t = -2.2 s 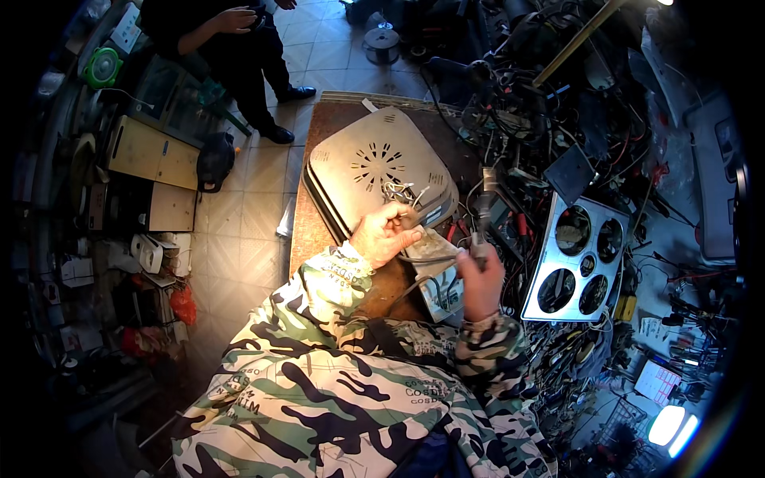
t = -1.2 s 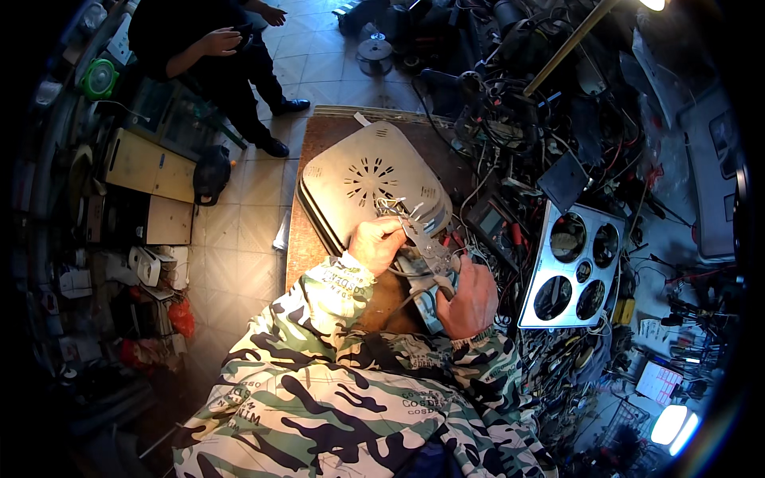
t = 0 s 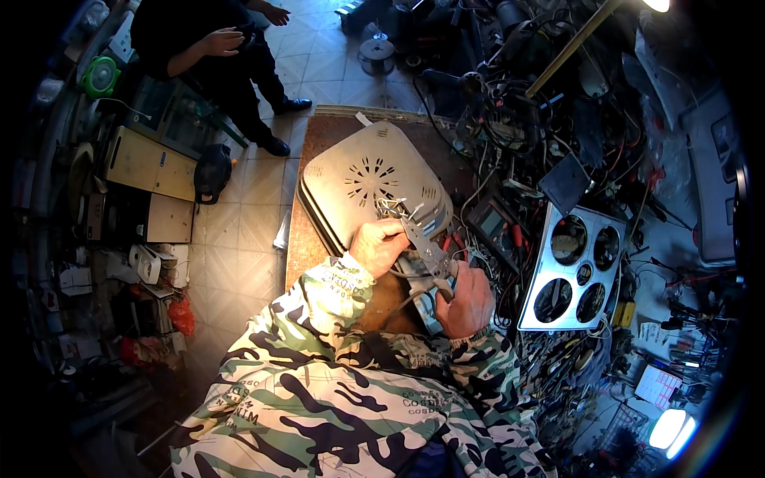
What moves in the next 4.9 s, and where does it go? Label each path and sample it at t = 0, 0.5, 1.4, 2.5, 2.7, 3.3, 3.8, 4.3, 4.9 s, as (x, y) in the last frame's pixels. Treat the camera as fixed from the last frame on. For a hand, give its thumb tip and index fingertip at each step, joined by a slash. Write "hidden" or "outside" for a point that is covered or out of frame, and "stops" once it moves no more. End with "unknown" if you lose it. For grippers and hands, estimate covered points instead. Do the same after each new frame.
silver wire stripper: (432, 256) (430, 258) (435, 261) (501, 282) (492, 277) hidden hidden hidden hidden
left hand: (411, 235)/(416, 232) (408, 236)/(414, 233) (415, 237)/(402, 236) (378, 214)/(386, 206) (389, 221)/(392, 211) (412, 229)/(416, 219) (411, 230)/(415, 221) (413, 234)/(418, 225) (413, 234)/(415, 230)
right hand: (439, 295)/(461, 261) (439, 294)/(459, 263) (435, 280)/(442, 265) (493, 306)/(514, 296) (485, 313)/(508, 299) (459, 259)/(468, 244) (426, 223)/(422, 221) (427, 226)/(424, 223) (441, 227)/(430, 208)

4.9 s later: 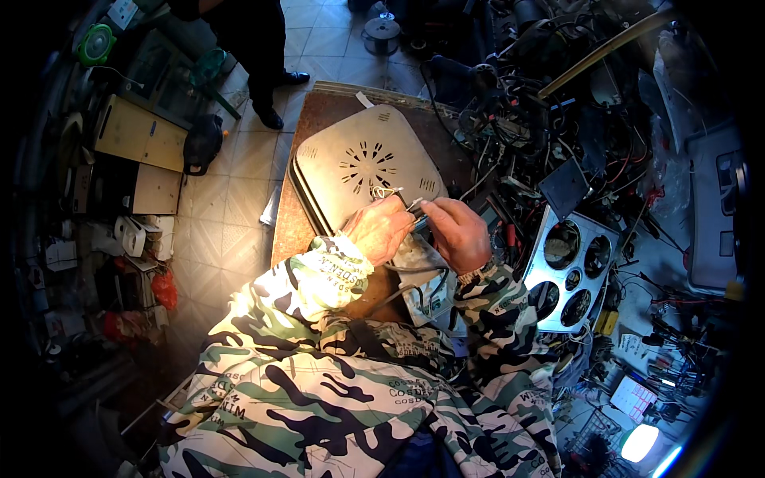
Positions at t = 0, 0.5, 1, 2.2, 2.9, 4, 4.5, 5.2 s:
left hand: (407, 226)/(410, 223) (406, 230)/(408, 225) (406, 237)/(413, 229) (404, 238)/(411, 231) (404, 243)/(409, 235) (381, 226)/(385, 219) (365, 214)/(369, 207) (347, 211)/(348, 192)
right hand: (438, 221)/(428, 202) (433, 230)/(427, 215) (425, 231)/(424, 238) (426, 248)/(425, 233) (422, 253)/(421, 240) (437, 268)/(433, 274) (437, 335)/(437, 336) (440, 319)/(441, 321)

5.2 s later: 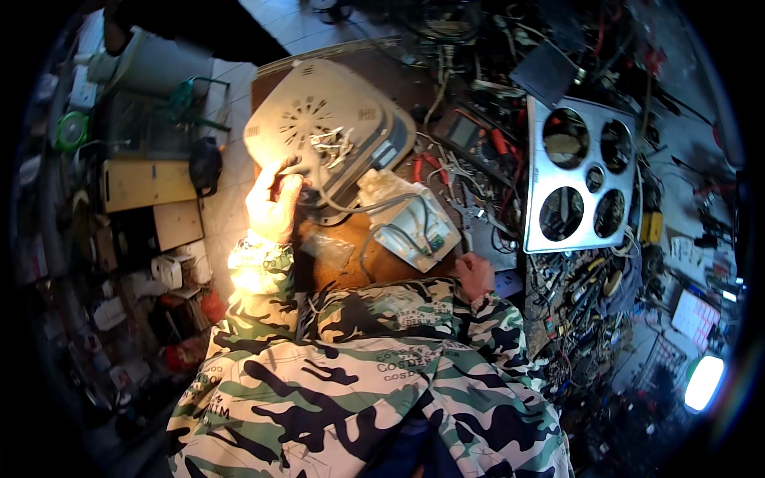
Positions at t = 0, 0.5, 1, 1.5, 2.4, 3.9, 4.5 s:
small clear plastic bag: (327, 247) (340, 247) (348, 247) (338, 262) stops
grey appliance cable with white wire ends: (330, 147) (345, 146) (345, 146) (346, 148) (337, 151) stops
left hand: (297, 178)/(294, 159) (350, 262)/(335, 251) (354, 259)/(346, 245) (354, 192)/(344, 178) (356, 172)/(359, 159) (361, 179)/(361, 169) (367, 181)/(363, 164)
right hand: (457, 259)/(460, 261) (365, 295)/(365, 292) (372, 263)/(375, 254) (368, 282)/(372, 279) (388, 149)/(382, 151) (383, 172)/(379, 164) (380, 169)/(382, 172)

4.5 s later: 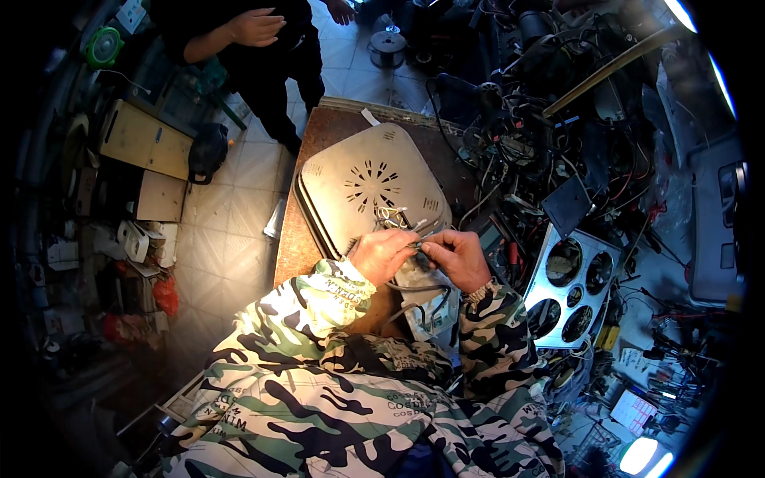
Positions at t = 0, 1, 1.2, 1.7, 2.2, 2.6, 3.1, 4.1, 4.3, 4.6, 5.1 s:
dark-handled pliers: hidden hidden hidden hidden hidden hidden hidden (451, 261) (427, 251) (421, 248) (421, 248)
grey appliance cable with white wire ends: (396, 221) (396, 217) (388, 211) (389, 210) (379, 205) (361, 203) (377, 205) (397, 213) (389, 212) stops
left hand: (411, 251)/(415, 237) (404, 239)/(406, 232) (397, 235)/(398, 227) (394, 226)/(395, 219) (376, 213)/(378, 204) (361, 206)/(361, 198) (386, 218)/(388, 210) (395, 225)/(398, 219) (391, 230)/(395, 220) stops
right hand: (425, 245)/(423, 247) (485, 317)/(498, 309) (451, 337)/(485, 316) (451, 332)/(481, 309) (486, 357)/(502, 353) (513, 388)/(537, 393) (528, 360)/(556, 363) (444, 288)/(468, 254) (433, 280)/(453, 241) (431, 275)/(446, 238) (431, 276)/(446, 242)

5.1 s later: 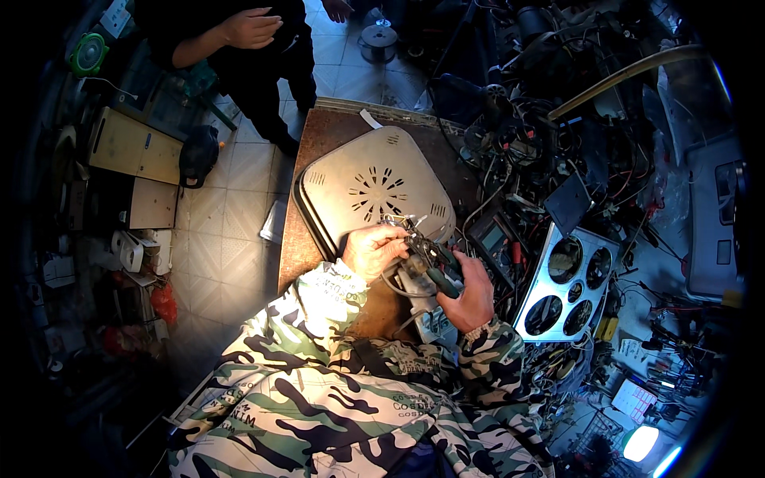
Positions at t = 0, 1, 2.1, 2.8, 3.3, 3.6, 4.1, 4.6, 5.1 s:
dark-handled pliers: (433, 259) (434, 257) (438, 249) (437, 241) (437, 241) (438, 241) (434, 241) (501, 311) hidden
small clear plastic bag: (367, 324) (367, 324) (367, 324) (367, 324) (367, 324) (367, 324) (367, 324) (367, 324) (353, 313)
grey appliance cable with white wire ends: (400, 223) (399, 223) (401, 223) (395, 223) (399, 221) (399, 221) (403, 223) (409, 238) (413, 236)
left hand: (403, 245)/(407, 235) (403, 246)/(407, 236) (408, 245)/(410, 235) (410, 237)/(412, 227) (410, 237)/(413, 225) (412, 238)/(413, 227) (406, 234)/(407, 222) (397, 237)/(401, 218) (345, 318)/(348, 313)
right hand: (443, 286)/(458, 252) (454, 277)/(460, 256) (454, 264)/(464, 256) (447, 266)/(462, 252) (448, 265)/(464, 250) (449, 262)/(467, 253) (447, 268)/(465, 237) (492, 322)/(506, 316) (525, 381)/(537, 397)

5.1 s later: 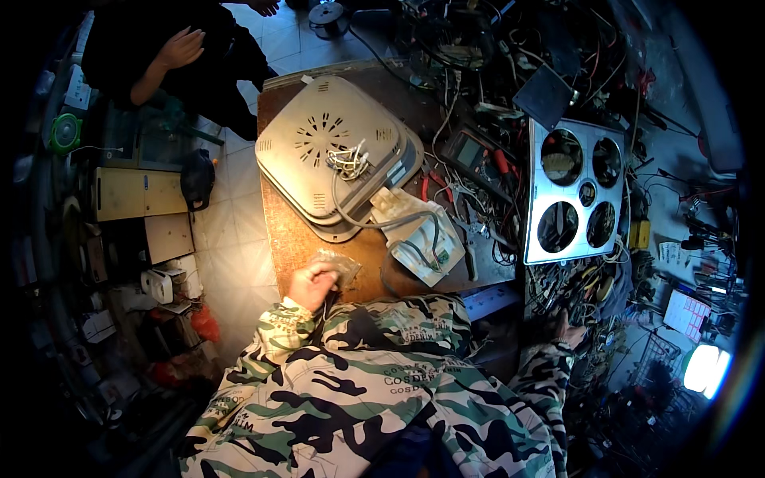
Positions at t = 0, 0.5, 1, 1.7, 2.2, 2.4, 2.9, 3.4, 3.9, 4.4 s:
grey power cord: (382, 269) (381, 269) (388, 285) (379, 325) (396, 347) (374, 335) (323, 261) (328, 301) (277, 321) (266, 303)
left hand: (336, 275)/(338, 270) (389, 287)/(388, 281) (398, 303)/(400, 302) (353, 290)/(363, 302) (382, 353)/(391, 330) (309, 323)/(317, 322) (217, 252)/(220, 264) (223, 258)/(214, 247) (277, 306)/(271, 298) (264, 309)/(259, 299)
right hand: (564, 313)/(582, 329) (565, 309)/(588, 316) (503, 298)/(512, 289) (467, 328)/(477, 335) (413, 321)/(424, 324) (449, 321)/(462, 329) (495, 332)/(501, 335) (427, 338)/(434, 322) (363, 349)/(369, 347) (347, 267)/(366, 262)

